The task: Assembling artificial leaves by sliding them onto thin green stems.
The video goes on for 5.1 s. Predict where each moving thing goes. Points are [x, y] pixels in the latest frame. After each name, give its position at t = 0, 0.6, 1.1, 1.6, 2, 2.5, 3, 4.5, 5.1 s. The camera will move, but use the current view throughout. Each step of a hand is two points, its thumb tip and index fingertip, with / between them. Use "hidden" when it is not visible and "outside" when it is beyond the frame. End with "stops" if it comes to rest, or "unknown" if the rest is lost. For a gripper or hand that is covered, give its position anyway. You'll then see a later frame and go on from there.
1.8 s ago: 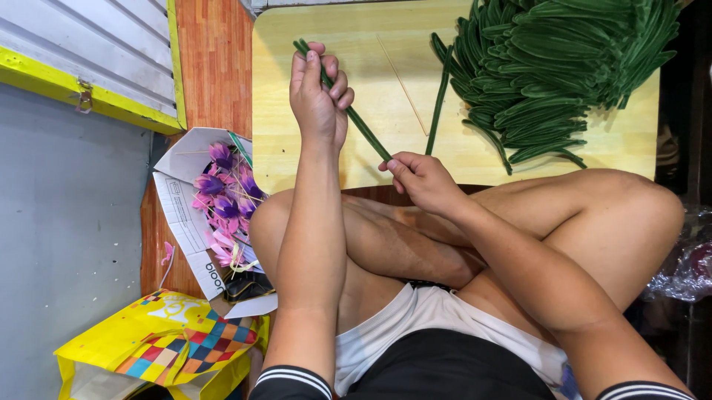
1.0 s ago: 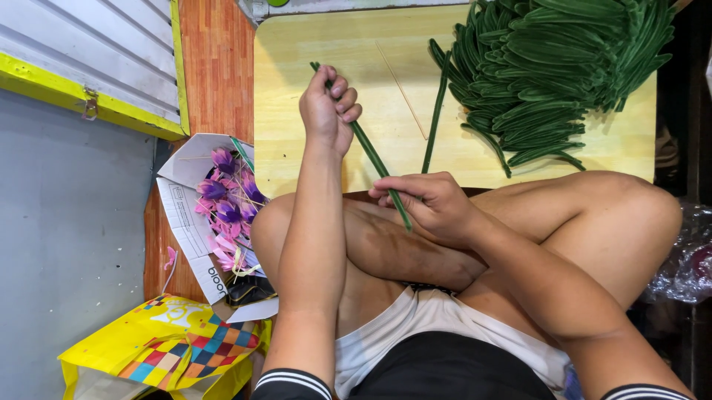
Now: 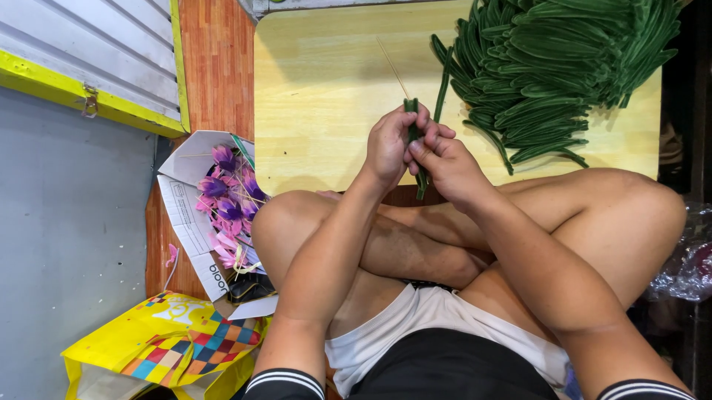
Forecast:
green pipe cleaner bunch: [414, 136] [368, 123] [371, 127] [417, 85] [415, 86] [416, 85] [415, 98] [427, 136] [421, 120]
left hand: [414, 112]/[425, 122] [350, 88]/[350, 98] [359, 94]/[357, 101] [418, 114]/[417, 108] [415, 114]/[416, 112] [423, 117]/[423, 111] [418, 116]/[423, 111] [413, 112]/[431, 112] [415, 107]/[414, 98]
right hand: [410, 138]/[406, 157] [400, 152]/[393, 141] [395, 165]/[389, 159] [429, 129]/[431, 125] [434, 126]/[430, 127] [435, 125]/[434, 125] [439, 121]/[440, 117] [436, 129]/[440, 131] [439, 130]/[438, 125]

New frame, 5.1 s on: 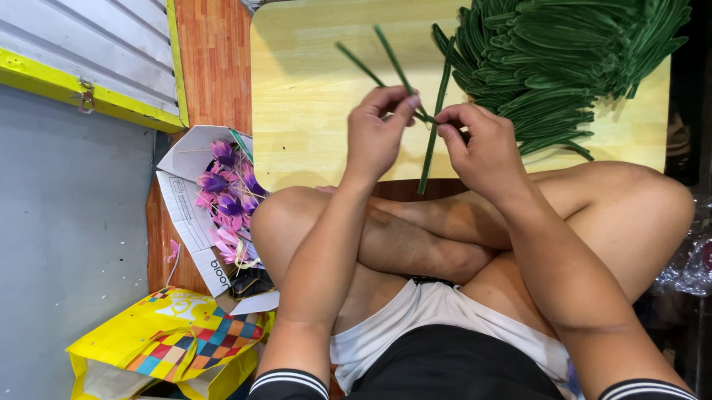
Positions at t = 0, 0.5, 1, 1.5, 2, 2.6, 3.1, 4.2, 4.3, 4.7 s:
green pipe cleaner bunch: [423, 113] [429, 109] [435, 134] [434, 146] [426, 136] [425, 118] [433, 120] [420, 122] [422, 124] [427, 136]
left hand: [417, 99]/[415, 90] [435, 113]/[398, 95] [422, 138]/[438, 130] [428, 146]/[439, 148] [429, 137]/[427, 142] [418, 103]/[422, 110] [422, 125]/[427, 116] [394, 99]/[400, 94] [398, 105]/[404, 101] [398, 119]/[404, 114]
right hand: [441, 124]/[440, 118] [447, 112]/[444, 116] [441, 136]/[436, 144] [438, 144]/[439, 152] [450, 120]/[428, 107] [419, 124]/[419, 110] [439, 127]/[435, 115] [436, 137]/[431, 137] [439, 139]/[434, 147] [444, 148]/[440, 149]

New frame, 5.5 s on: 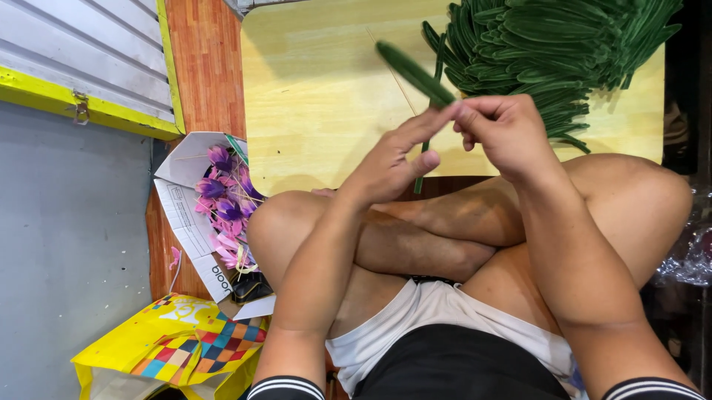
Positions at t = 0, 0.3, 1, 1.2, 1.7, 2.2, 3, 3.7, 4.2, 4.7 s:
green pipe cleaner bunch: [419, 78] [404, 92] [413, 134] [398, 140] [419, 144] [412, 125] [412, 139] [411, 143] [423, 142] [416, 141]
left hand: [439, 156]/[458, 108] [413, 136]/[448, 88] [408, 133]/[412, 132] [407, 139]/[408, 147] [422, 141]/[432, 149] [419, 116]/[421, 119] [421, 137]/[429, 142] [421, 138]/[428, 146] [417, 137]/[421, 150] [418, 138]/[424, 153]
right hand: [453, 107]/[449, 116] [445, 119]/[464, 75] [420, 130]/[416, 130] [418, 133]/[414, 133] [434, 128]/[431, 128] [426, 124]/[436, 126] [434, 134]/[433, 132] [433, 134]/[434, 131] [431, 137]/[434, 135] [433, 133]/[430, 116]

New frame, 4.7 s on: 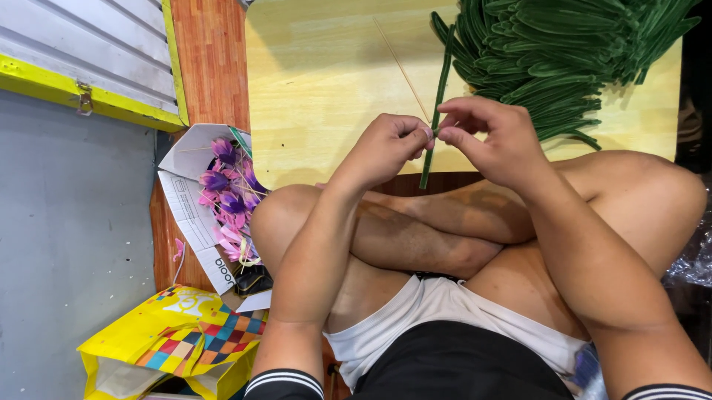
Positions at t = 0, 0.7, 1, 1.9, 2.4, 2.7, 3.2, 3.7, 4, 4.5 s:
green pipe cleaner bunch: [423, 137] [415, 150] [421, 145] [409, 73] [408, 80] [397, 99] hidden hidden hidden hidden
green pipe cleaner bunch: [438, 104] [438, 104] [438, 104] [438, 104] [438, 104] [438, 104] [438, 104] [445, 104] [437, 91] [412, 129]
left hand: [425, 134]/[431, 150] [427, 145]/[430, 160] [434, 143]/[434, 150] [434, 114]/[441, 104] [437, 118]/[443, 118] [392, 79]/[393, 71] [432, 126]/[416, 137] [419, 147]/[417, 151] [430, 131]/[425, 136] [386, 70]/[400, 65]
right hand: [441, 129]/[438, 111] [451, 142]/[434, 147] [446, 150]/[445, 143] [440, 124]/[427, 129] [428, 133]/[427, 143] [416, 143]/[424, 153] outside unknown

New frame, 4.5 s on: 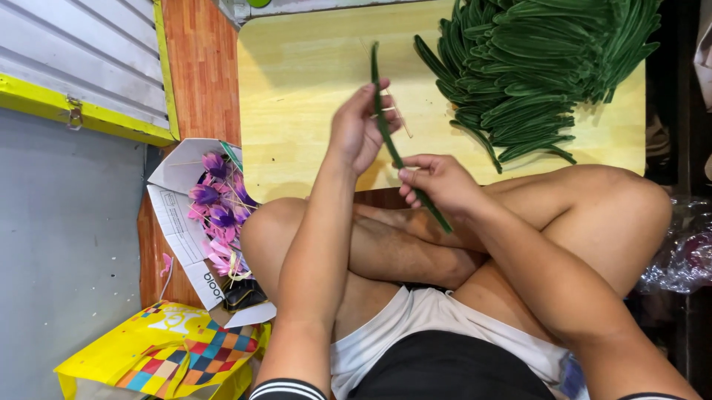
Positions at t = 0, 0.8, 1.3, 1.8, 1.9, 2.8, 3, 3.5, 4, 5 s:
green pipe cleaner bunch: [389, 142] [387, 155] [395, 146] [362, 132] [360, 133] [384, 92] [393, 80] [377, 97] [421, 128] [430, 134]
left hand: [370, 87]/[383, 83] [398, 115]/[409, 120] [401, 122]/[412, 124] [370, 111]/[371, 113] [367, 109]/[368, 111] [403, 131]/[407, 124] [411, 131]/[412, 123] [395, 132]/[395, 126] [424, 149]/[422, 143] [415, 155]/[416, 146]
right hand: [399, 170]/[398, 165] [400, 155]/[394, 174] [403, 146]/[405, 170] [396, 165]/[388, 163] [396, 168]/[390, 161] [420, 144]/[421, 140] [425, 140]/[428, 137] [487, 100]/[481, 99] [444, 120]/[442, 115] [501, 90]/[510, 79]

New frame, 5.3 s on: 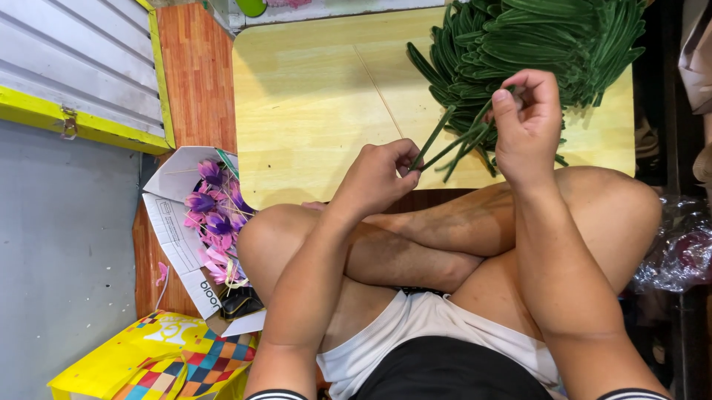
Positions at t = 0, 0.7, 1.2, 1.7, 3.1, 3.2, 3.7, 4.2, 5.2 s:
green pipe cleaner bunch: [437, 144] [426, 145] [420, 132] [407, 136] [395, 157] [396, 157] [408, 146] [408, 141] [427, 156]
left hand: [411, 174]/[417, 170] [417, 166]/[417, 159] [427, 143]/[422, 130] [411, 130]/[413, 127] [383, 108]/[406, 117] [383, 107]/[402, 104] [411, 131]/[410, 127] [409, 125]/[403, 115] [421, 155]/[419, 158]
right hand: [498, 90]/[508, 86] [457, 114]/[464, 113] [431, 136]/[431, 125] [416, 155]/[420, 149] [404, 172]/[400, 174] [406, 166]/[400, 162] [421, 152]/[418, 151] [420, 148]/[417, 151] [436, 160]/[436, 162]

